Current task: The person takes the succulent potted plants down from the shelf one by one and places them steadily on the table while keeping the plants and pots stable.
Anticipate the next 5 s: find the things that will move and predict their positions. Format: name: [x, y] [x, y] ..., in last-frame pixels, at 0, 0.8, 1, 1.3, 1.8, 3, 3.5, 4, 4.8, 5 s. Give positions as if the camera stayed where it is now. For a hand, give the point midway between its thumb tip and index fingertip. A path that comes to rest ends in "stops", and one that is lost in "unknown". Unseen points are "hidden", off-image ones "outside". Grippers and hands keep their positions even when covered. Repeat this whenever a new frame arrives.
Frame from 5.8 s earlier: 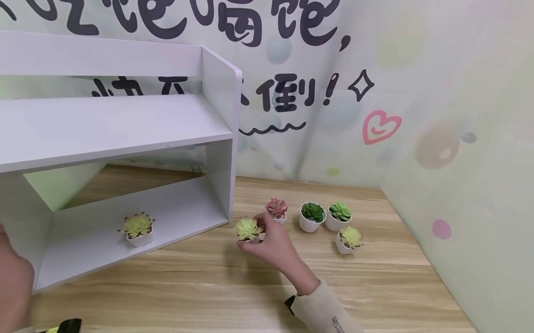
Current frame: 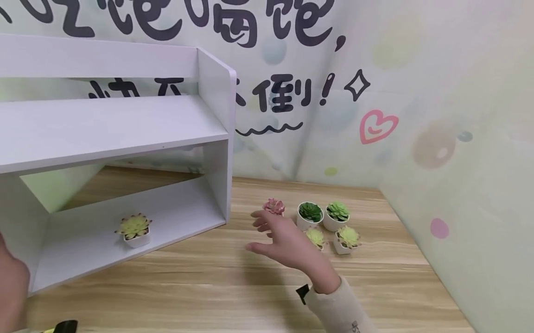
right hand: [248, 230] [179, 232] [164, 236] [150, 234] [141, 233] [133, 234] [134, 227] [138, 228] [146, 230] [144, 229]

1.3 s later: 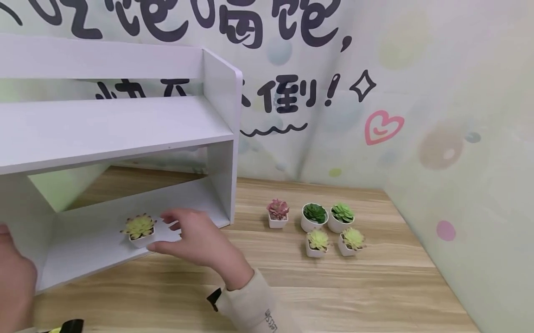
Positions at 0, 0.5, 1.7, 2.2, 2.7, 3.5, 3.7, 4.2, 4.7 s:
red-tipped yellow succulent in white square pot: [140, 230] [140, 230] [139, 232] [139, 230] [140, 231] [145, 232] [145, 232] [147, 233] [151, 235]
right hand: [156, 234] [146, 233] [138, 234] [140, 227] [143, 228] [151, 230] [149, 229] [151, 233] [155, 238]

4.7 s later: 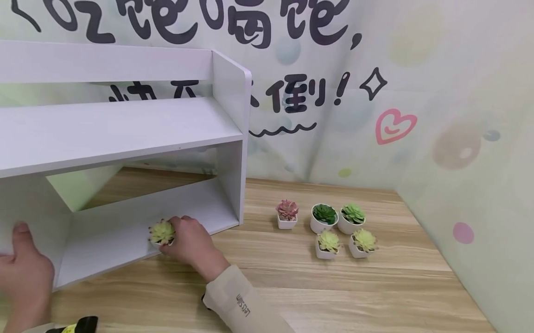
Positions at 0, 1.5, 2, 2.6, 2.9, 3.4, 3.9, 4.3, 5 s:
red-tipped yellow succulent in white square pot: [162, 235] [173, 241] [176, 243] [179, 246] [180, 246] [185, 247] [194, 246] [202, 247] [216, 246]
right hand: [165, 238] [175, 244] [179, 246] [185, 249] [185, 249] [190, 251] [199, 251] [206, 250] [217, 249]

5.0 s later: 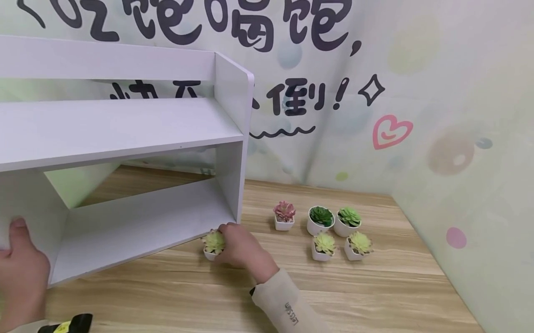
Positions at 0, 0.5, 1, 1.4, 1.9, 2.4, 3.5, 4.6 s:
red-tipped yellow succulent in white square pot: [214, 245] [223, 244] [235, 243] [241, 242] [250, 240] [262, 238] [277, 237] hidden
right hand: [214, 248] [224, 248] [235, 246] [241, 245] [250, 243] [263, 240] [277, 235] unknown

